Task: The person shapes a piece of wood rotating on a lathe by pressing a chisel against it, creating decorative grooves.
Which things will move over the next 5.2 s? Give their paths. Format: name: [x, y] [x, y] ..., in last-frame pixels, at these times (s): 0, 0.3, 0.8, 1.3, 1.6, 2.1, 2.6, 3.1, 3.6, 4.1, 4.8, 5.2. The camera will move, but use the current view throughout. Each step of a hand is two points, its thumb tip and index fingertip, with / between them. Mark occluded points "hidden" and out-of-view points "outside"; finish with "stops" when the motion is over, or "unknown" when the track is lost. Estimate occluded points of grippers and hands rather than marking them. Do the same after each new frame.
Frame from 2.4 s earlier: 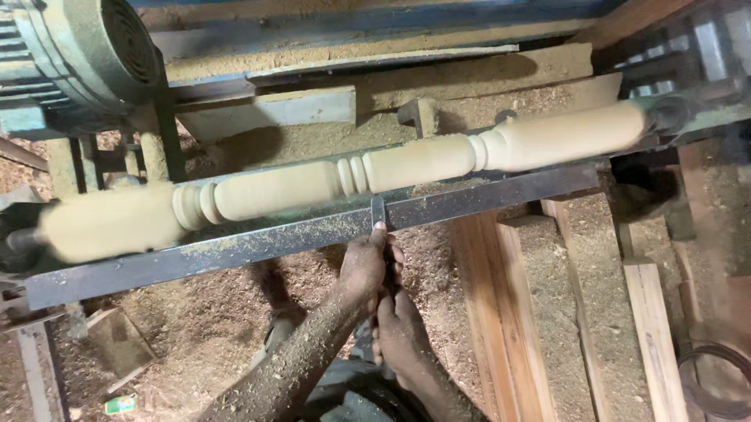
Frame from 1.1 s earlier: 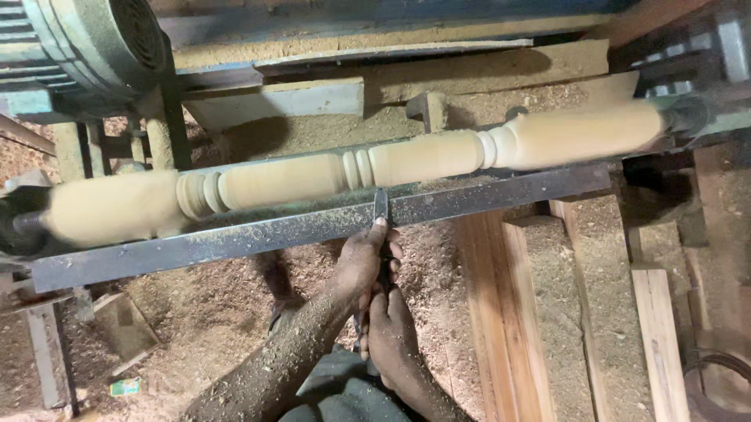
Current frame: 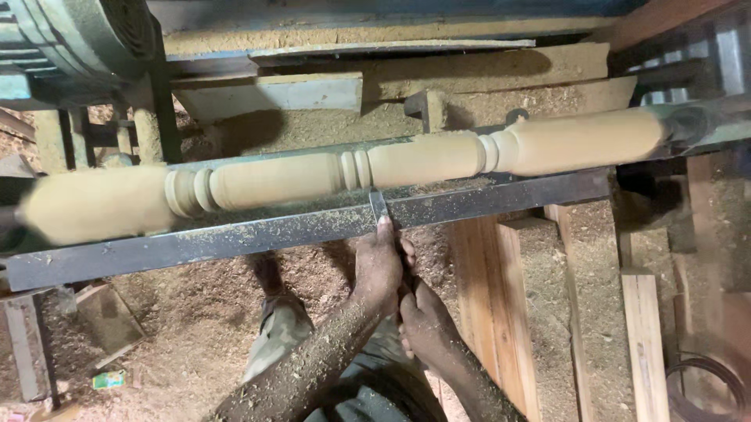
dark steel turning chisel: [397, 256] [397, 253] [394, 252] [349, 261] [350, 260] [352, 259] [357, 269] [370, 269] [415, 300] [463, 281] [479, 262] [476, 261]
left hand: [382, 221]/[402, 241] [381, 221]/[401, 238] [380, 220]/[399, 238] [339, 229]/[361, 244] [337, 230]/[357, 246] [338, 226]/[360, 239] [344, 234]/[367, 242] [354, 232]/[381, 248] [346, 245]/[390, 254] [440, 249]/[458, 257] [472, 223]/[483, 238] [473, 224]/[487, 242]
right hand: [407, 291]/[399, 281] [405, 286]/[392, 284] [401, 286]/[392, 299] [347, 292]/[339, 297] [348, 290]/[341, 298] [347, 286]/[338, 294] [355, 300]/[344, 307] [369, 295]/[360, 298] [420, 339]/[424, 334] [469, 302]/[456, 316] [474, 281]/[460, 303] [469, 283]/[452, 296]

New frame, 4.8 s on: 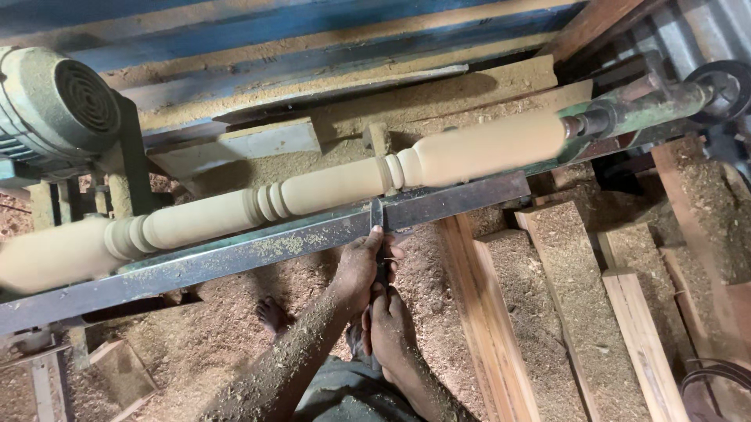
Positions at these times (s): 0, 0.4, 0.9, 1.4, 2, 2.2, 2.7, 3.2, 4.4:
dark steel turning chisel: [381, 265] [381, 263] [399, 252] [342, 272] [213, 420] outside outside outside outside
left hand: [375, 229]/[390, 242] [376, 230]/[393, 246] [382, 221]/[406, 232] [353, 237]/[373, 253] outside outside outside outside outside
right hand: [378, 284]/[367, 306] [379, 287]/[367, 302] [413, 272]/[404, 285] [353, 299]/[344, 310] [267, 415]/[259, 387] outside outside outside outside

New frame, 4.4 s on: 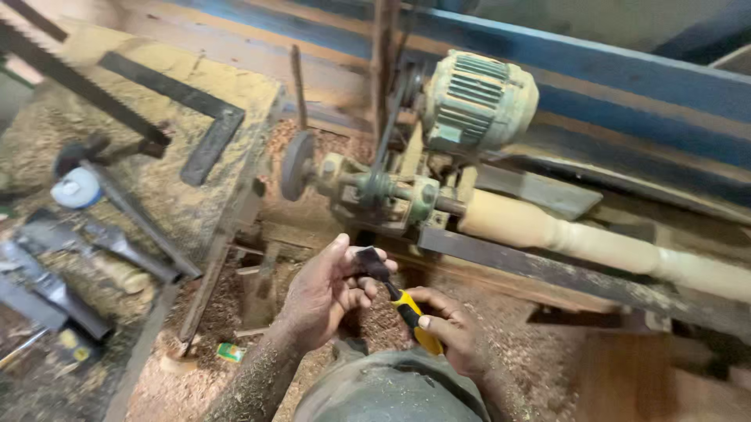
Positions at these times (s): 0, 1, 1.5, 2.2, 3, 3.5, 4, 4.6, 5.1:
yellow and black handled chisel: [401, 300] [583, 308] [583, 305] [592, 306] [600, 308] [605, 310] [610, 311] [611, 307] [604, 306]
left hand: [342, 242]/[377, 257] [627, 315]/[621, 299] [625, 306]/[619, 293] [631, 307]/[615, 286] [644, 311]/[623, 284] [648, 314]/[624, 287] [651, 319]/[623, 290] [648, 311]/[622, 282] [639, 313]/[616, 285]
right hand: [422, 321]/[401, 295] [588, 316]/[566, 305] [584, 316]/[557, 303] [602, 312]/[578, 297] [598, 315]/[584, 307] [611, 319]/[586, 316] [614, 324]/[590, 329] [622, 315]/[596, 318] [610, 311]/[589, 311]

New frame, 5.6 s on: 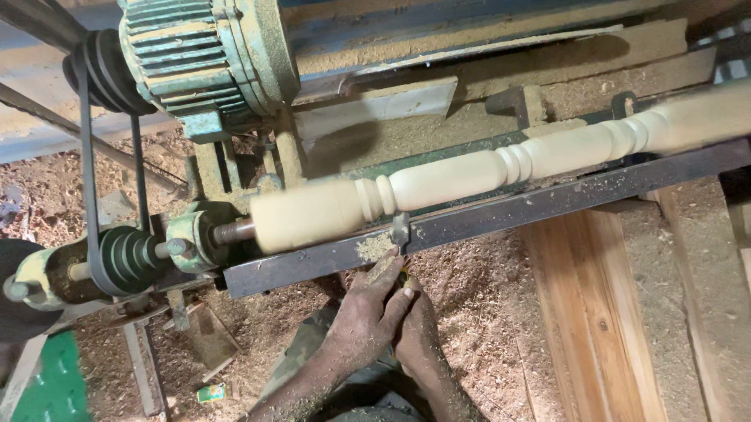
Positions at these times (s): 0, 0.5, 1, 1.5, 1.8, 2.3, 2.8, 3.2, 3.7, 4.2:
yellow and black handled chisel: [402, 274] [401, 270] [396, 270] [394, 268] [397, 266] [399, 270] [410, 270] [421, 270] [404, 281] [378, 277]
left hand: [409, 291]/[394, 257] [404, 294]/[392, 260] [398, 292]/[390, 259] [399, 288]/[397, 257] [401, 292]/[392, 257] [404, 295]/[392, 261] [421, 294]/[405, 261] [435, 297]/[416, 263] [411, 311]/[395, 274] [372, 301]/[370, 269]
right hand: [406, 280]/[385, 284] [408, 278]/[383, 270] [387, 290]/[389, 285] [378, 310]/[393, 297] [384, 287]/[382, 272] [401, 282]/[385, 279] [428, 277]/[399, 283] [431, 279]/[410, 285] [392, 304]/[388, 299] [358, 301]/[366, 277]

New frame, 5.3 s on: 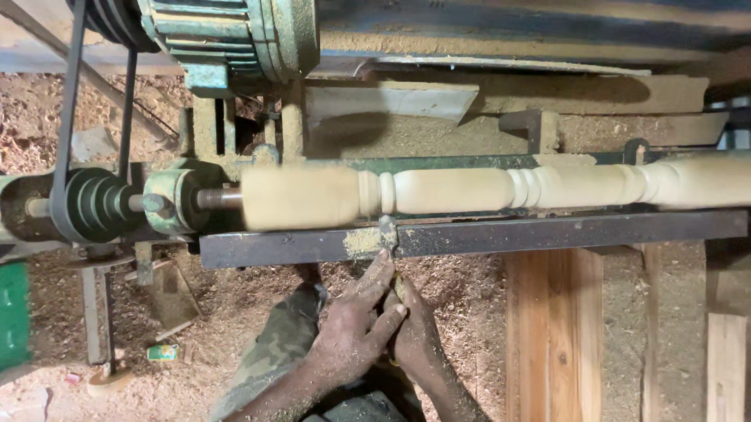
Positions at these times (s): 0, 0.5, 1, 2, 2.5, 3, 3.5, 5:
yellow and black handled chisel: [395, 275] [403, 272] [412, 263] [420, 253] [412, 256] [394, 267] [386, 274] [359, 259]
left hand: [401, 308]/[385, 263] [409, 308]/[390, 261] [421, 302]/[398, 259] [434, 301]/[402, 252] [423, 305]/[393, 252] [404, 309]/[382, 257] [395, 313]/[378, 260] [357, 319]/[344, 267]
right hand: [390, 290]/[380, 289] [402, 284]/[396, 283] [415, 281]/[405, 277] [416, 263]/[432, 271] [412, 273]/[427, 278] [386, 282]/[394, 290] [376, 292]/[383, 289] [325, 290]/[360, 258]

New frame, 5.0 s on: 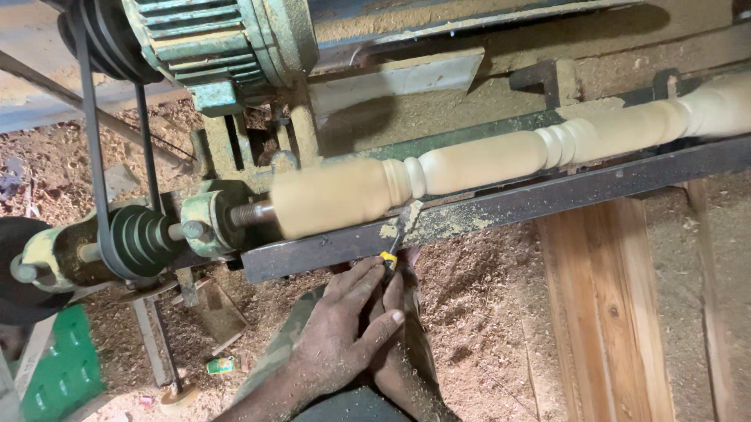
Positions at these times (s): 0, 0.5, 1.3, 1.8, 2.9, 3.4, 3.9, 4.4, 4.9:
yellow and black handled chisel: [388, 258] [419, 267] [448, 244] [432, 238] [414, 260] [406, 265] [407, 266] [403, 268] [400, 270]
left hand: [397, 318]/[374, 268] [406, 275]/[393, 254] [420, 237]/[426, 243] [420, 244]/[397, 230] [400, 246]/[418, 256] [392, 248]/[409, 259] [394, 249]/[409, 265] [390, 250]/[407, 260] [389, 252]/[404, 265]
right hand: [361, 295]/[388, 257] [419, 290]/[411, 286] [448, 256]/[459, 255] [438, 249]/[445, 247] [411, 274]/[427, 275] [401, 277]/[414, 267] [401, 277]/[415, 285] [397, 279]/[410, 285] [393, 282]/[406, 279]

